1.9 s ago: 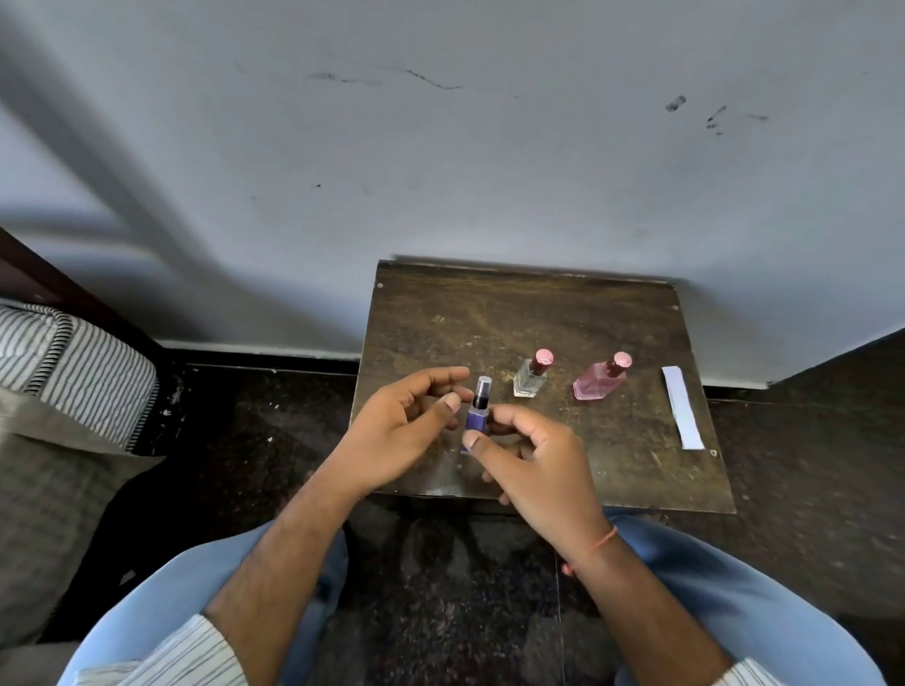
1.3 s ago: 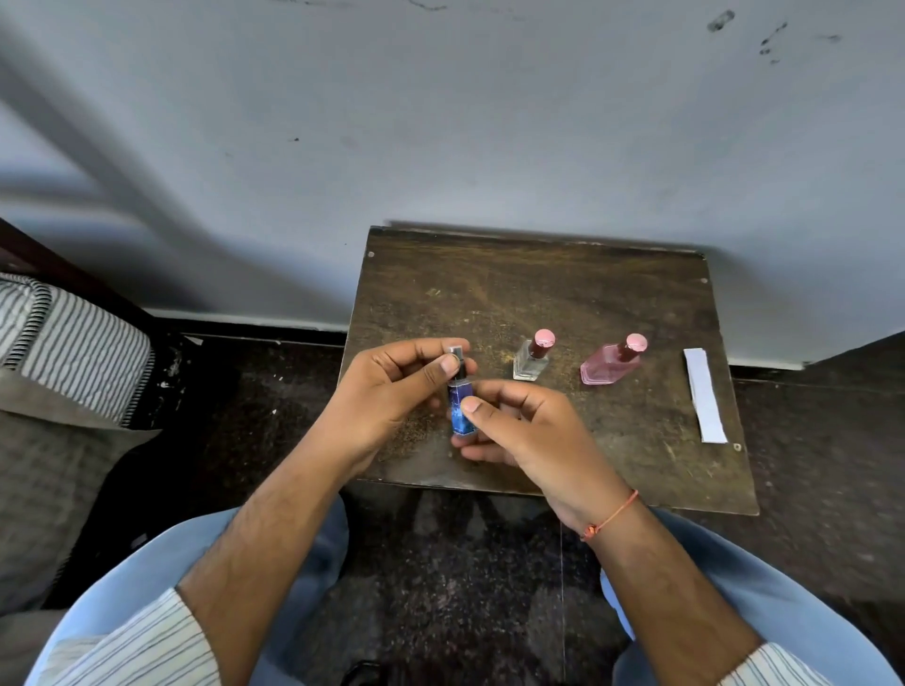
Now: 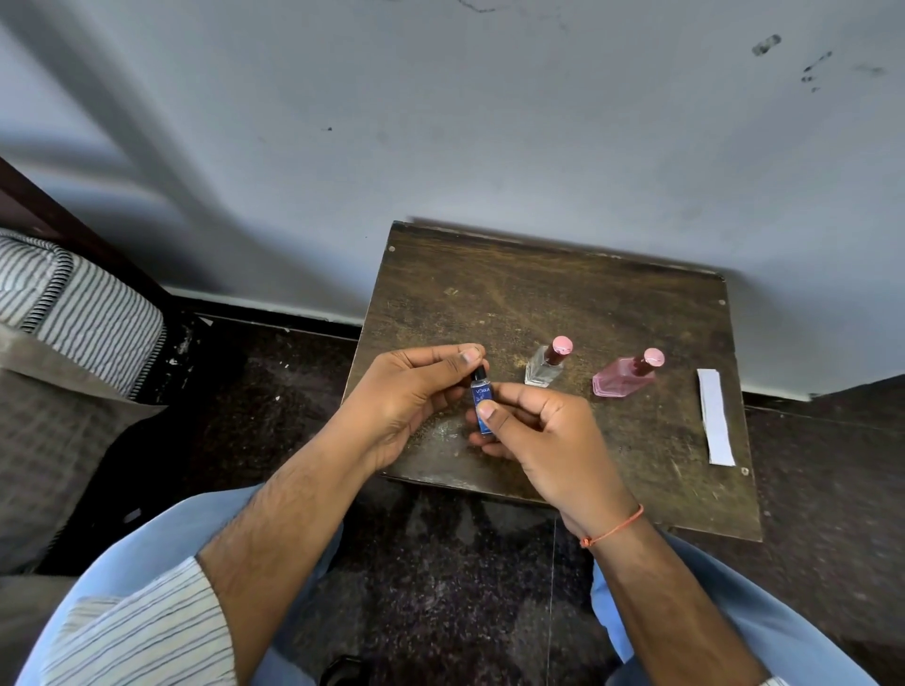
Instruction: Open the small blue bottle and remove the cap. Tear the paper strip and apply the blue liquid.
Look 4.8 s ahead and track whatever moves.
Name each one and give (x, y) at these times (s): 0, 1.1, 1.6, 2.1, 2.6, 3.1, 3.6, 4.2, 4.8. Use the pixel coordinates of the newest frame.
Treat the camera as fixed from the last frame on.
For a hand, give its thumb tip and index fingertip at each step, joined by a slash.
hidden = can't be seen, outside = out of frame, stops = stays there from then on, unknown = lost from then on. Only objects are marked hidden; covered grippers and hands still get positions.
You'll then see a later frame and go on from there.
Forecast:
small blue spray bottle: (482, 403) (481, 410) (475, 405) (463, 414) (488, 390) (496, 395) (488, 402) (481, 425) (488, 430)
small clear cap: (475, 361) (475, 359) (466, 358) (443, 342) stops
left hand: (475, 359)/(487, 356) (468, 352)/(484, 356) (464, 351)/(484, 355) (434, 325)/(459, 331) (441, 331)/(441, 317) (445, 338)/(443, 323) (463, 420)/(459, 368) (475, 443)/(485, 404) (483, 454)/(486, 397)
right hand: (483, 406)/(478, 384) (482, 413)/(469, 407) (476, 408)/(471, 389) (467, 426)/(462, 403) (485, 405)/(481, 382) (491, 407)/(494, 384) (485, 415)/(488, 391) (492, 444)/(492, 416) (495, 454)/(498, 417)

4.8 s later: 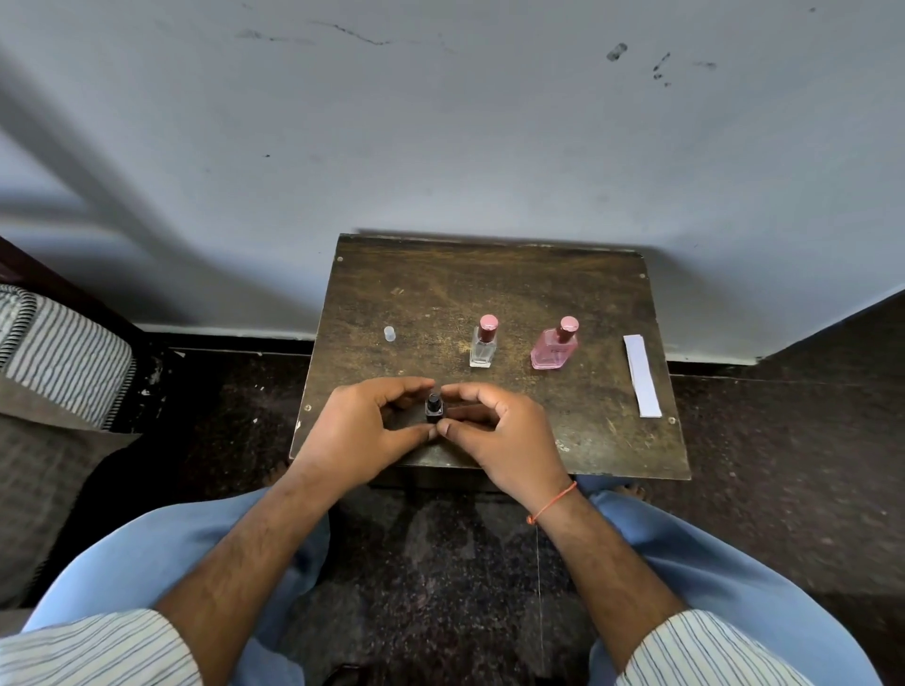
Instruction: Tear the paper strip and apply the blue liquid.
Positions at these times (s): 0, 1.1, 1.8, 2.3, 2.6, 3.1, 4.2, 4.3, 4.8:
stack of white paper strips: (642, 376) (635, 373) (614, 370) (511, 447) (506, 441) (502, 439) (501, 434) (496, 438) (493, 445)
left hand: (433, 431)/(431, 379) (555, 456)/(563, 415) (538, 435)/(550, 411) (520, 418)/(544, 407) (504, 403)/(541, 402) (494, 403)/(531, 401) (495, 403)/(529, 403) (494, 403)/(530, 405) (492, 400)/(516, 432)
right hand: (444, 429)/(441, 394) (637, 393)/(652, 391) (605, 392)/(604, 398) (510, 444)/(536, 475) (502, 502)/(512, 454) (506, 496)/(502, 456) (515, 450)/(505, 453) (512, 442)/(505, 447) (517, 427)/(519, 426)

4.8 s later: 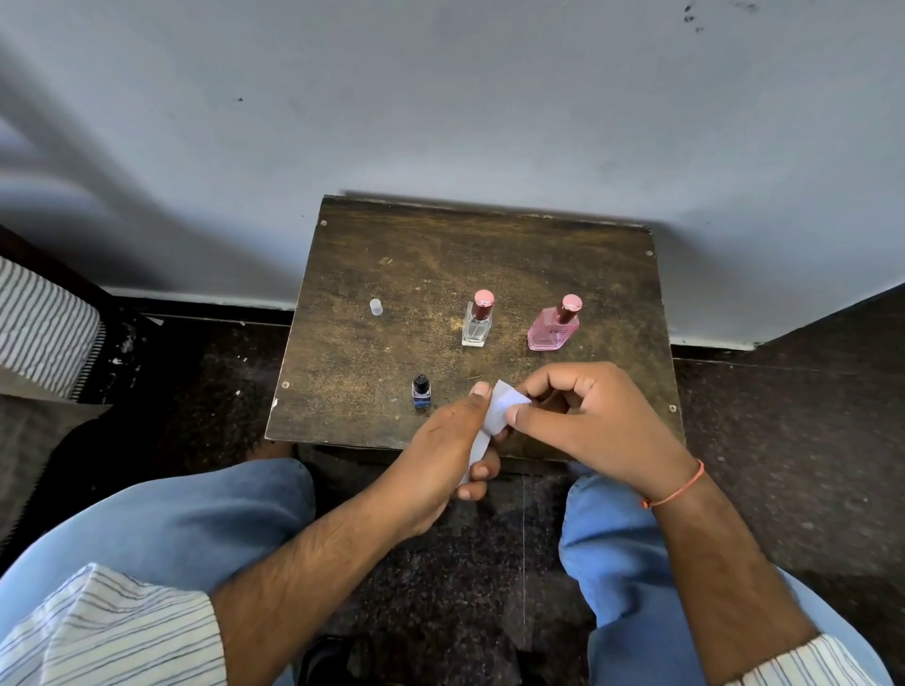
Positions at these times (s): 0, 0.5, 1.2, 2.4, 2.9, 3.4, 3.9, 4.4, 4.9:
stack of white paper strips: (485, 431) (483, 426) (484, 423) (496, 414) (506, 406) (515, 456) (612, 384) (628, 372) (628, 374)
single white paper strip: hidden hidden hidden (548, 379) (555, 370) (661, 317) (698, 304) (705, 305) (619, 358)
left hand: (486, 383)/(510, 418) (483, 377)/(516, 418) (484, 377)/(511, 425) (520, 413)/(548, 416) (514, 404)/(549, 412) (529, 411)/(570, 423) (612, 358)/(609, 368) (627, 348)/(626, 342) (582, 481)/(583, 486)
right hand: (512, 414)/(514, 413) (518, 434)/(505, 415) (494, 474)/(491, 439) (582, 346)/(573, 357) (599, 337)/(587, 345) (706, 302)/(693, 311) (748, 292)/(729, 305) (755, 294)/(738, 307) (661, 334)/(649, 346)

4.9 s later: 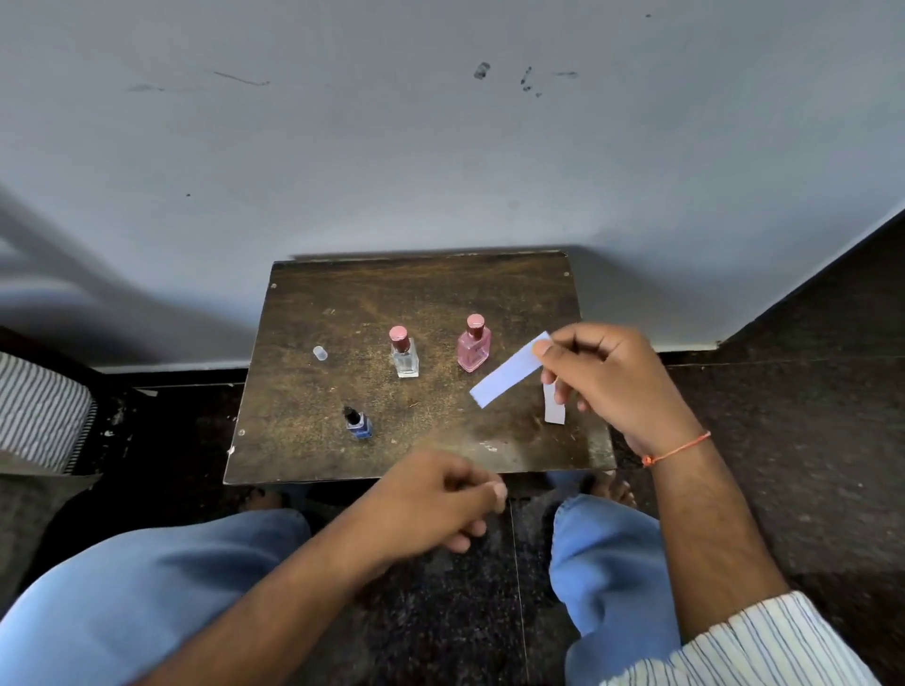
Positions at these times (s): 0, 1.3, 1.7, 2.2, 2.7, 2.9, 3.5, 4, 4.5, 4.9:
small blue spray bottle: (356, 423) (359, 425) (362, 396) (356, 396) (365, 392) (367, 396) (371, 406) hidden hidden hidden
single white paper strip: (511, 369) (280, 372) (293, 375) (295, 389) (304, 402) (309, 404) (321, 410) (327, 413) (338, 416) (337, 415)
left hand: (499, 485)/(503, 491) (273, 377)/(301, 395) (287, 379)/(310, 383) (289, 377)/(309, 377) (300, 386)/(322, 386) (308, 391)/(325, 386) (320, 400)/(336, 391) (327, 403)/(343, 387) (336, 408)/(354, 394) (335, 408)/(355, 392)
right hand: (541, 344)/(535, 355) (356, 439)/(352, 414) (358, 395)/(347, 392) (347, 397)/(336, 394) (368, 382)/(346, 393) (361, 360)/(344, 399) (365, 352)/(359, 409) (346, 371)/(378, 420) (353, 375)/(374, 421) (351, 377)/(383, 421)

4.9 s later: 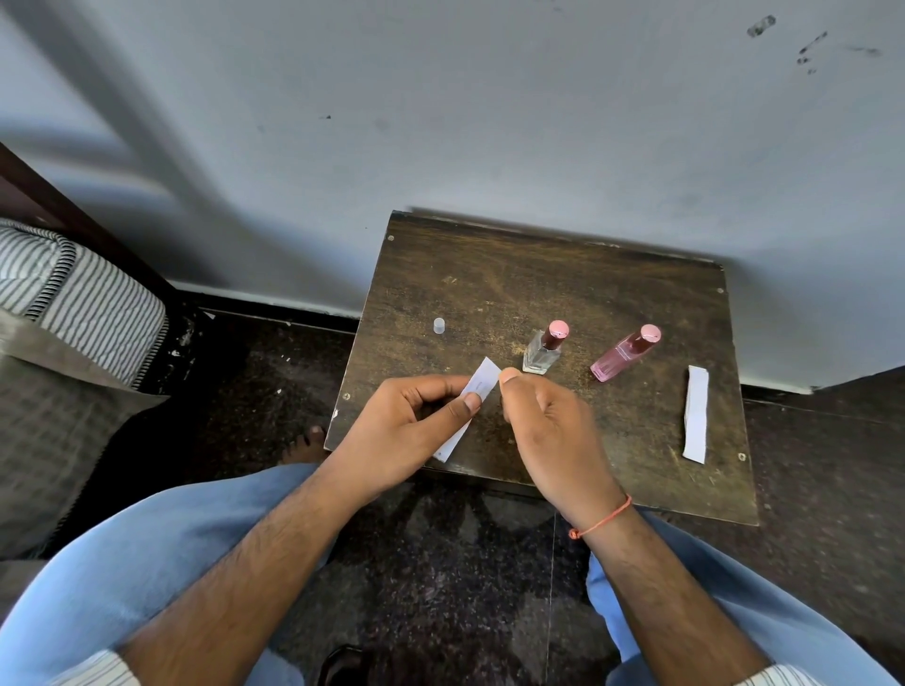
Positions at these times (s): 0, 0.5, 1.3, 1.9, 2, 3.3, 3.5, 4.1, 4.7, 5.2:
small blue spray bottle: hidden hidden hidden (561, 386) (561, 386) (517, 409) (518, 409) (518, 409) (514, 403) (513, 398)
small clear cap: (438, 325) (438, 325) (438, 325) (438, 325) (438, 325) (438, 325) (438, 325) (438, 325) (450, 323) (448, 306)
single white paper strip: (468, 406) (466, 406) (464, 403) (476, 402) (464, 393) (444, 388) (442, 383) (442, 386) stops
left hand: (469, 398)/(490, 384) (467, 396)/(488, 386) (467, 393)/(491, 391) (469, 403)/(465, 423) (458, 391)/(453, 410) (455, 362)/(441, 364) (453, 358)/(435, 361) (453, 357)/(434, 360) (451, 318)/(447, 303) (450, 305)/(446, 298)
right hand: (506, 372)/(527, 426) (501, 371)/(520, 425) (519, 354)/(513, 404) (507, 387)/(507, 393) (512, 385)/(512, 394) (481, 405)/(489, 418) (483, 405)/(489, 419) (483, 403)/(491, 419) (498, 418)/(489, 407) (499, 410)/(485, 398)

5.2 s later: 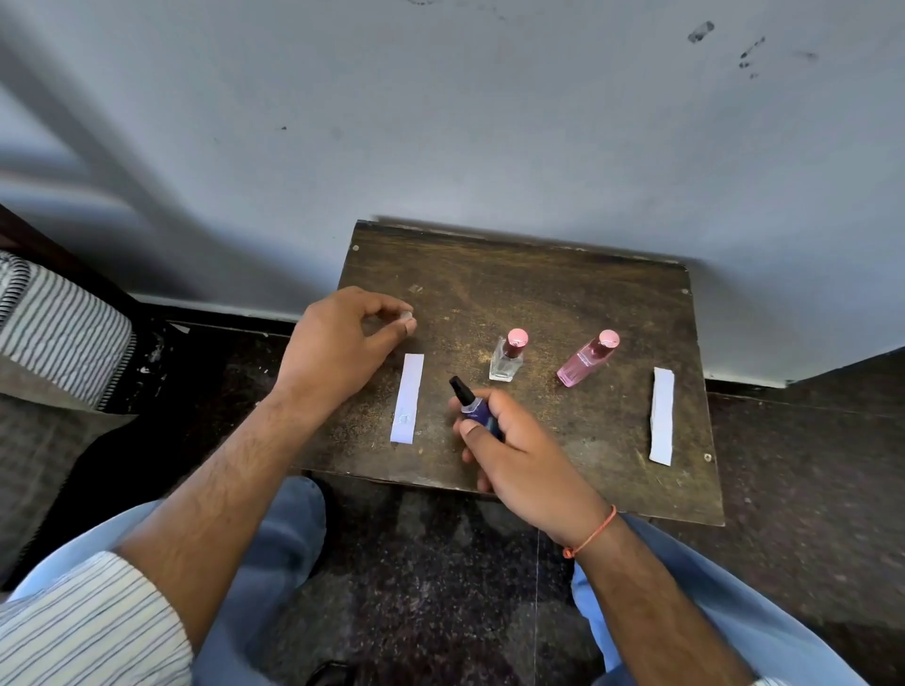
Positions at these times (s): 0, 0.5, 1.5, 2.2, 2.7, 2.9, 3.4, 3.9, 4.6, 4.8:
small blue spray bottle: (475, 409) (476, 400) (475, 389) (476, 394) (453, 373) (435, 370) (417, 357) (419, 350) (413, 351) (413, 354)
small clear cap: (407, 318) (423, 337) (429, 362) (432, 366) (417, 340) (404, 339) (406, 327) (423, 331) (414, 335) (415, 339)
left hand: (412, 316)/(408, 309) (412, 333)/(416, 331) (422, 364)/(430, 354) (424, 372)/(435, 356) (427, 401)/(438, 347) (409, 390)/(417, 336) (401, 371)/(406, 329) (407, 360)/(418, 327) (400, 363)/(410, 335) (403, 367)/(411, 339)
right hand: (462, 421)/(447, 409) (466, 408)/(470, 386) (466, 396)/(465, 371) (464, 404)/(459, 378) (444, 386)/(440, 346) (433, 380)/(425, 337) (426, 373)/(425, 333) (430, 362)/(430, 330) (421, 359)/(419, 334) (421, 364)/(420, 341)

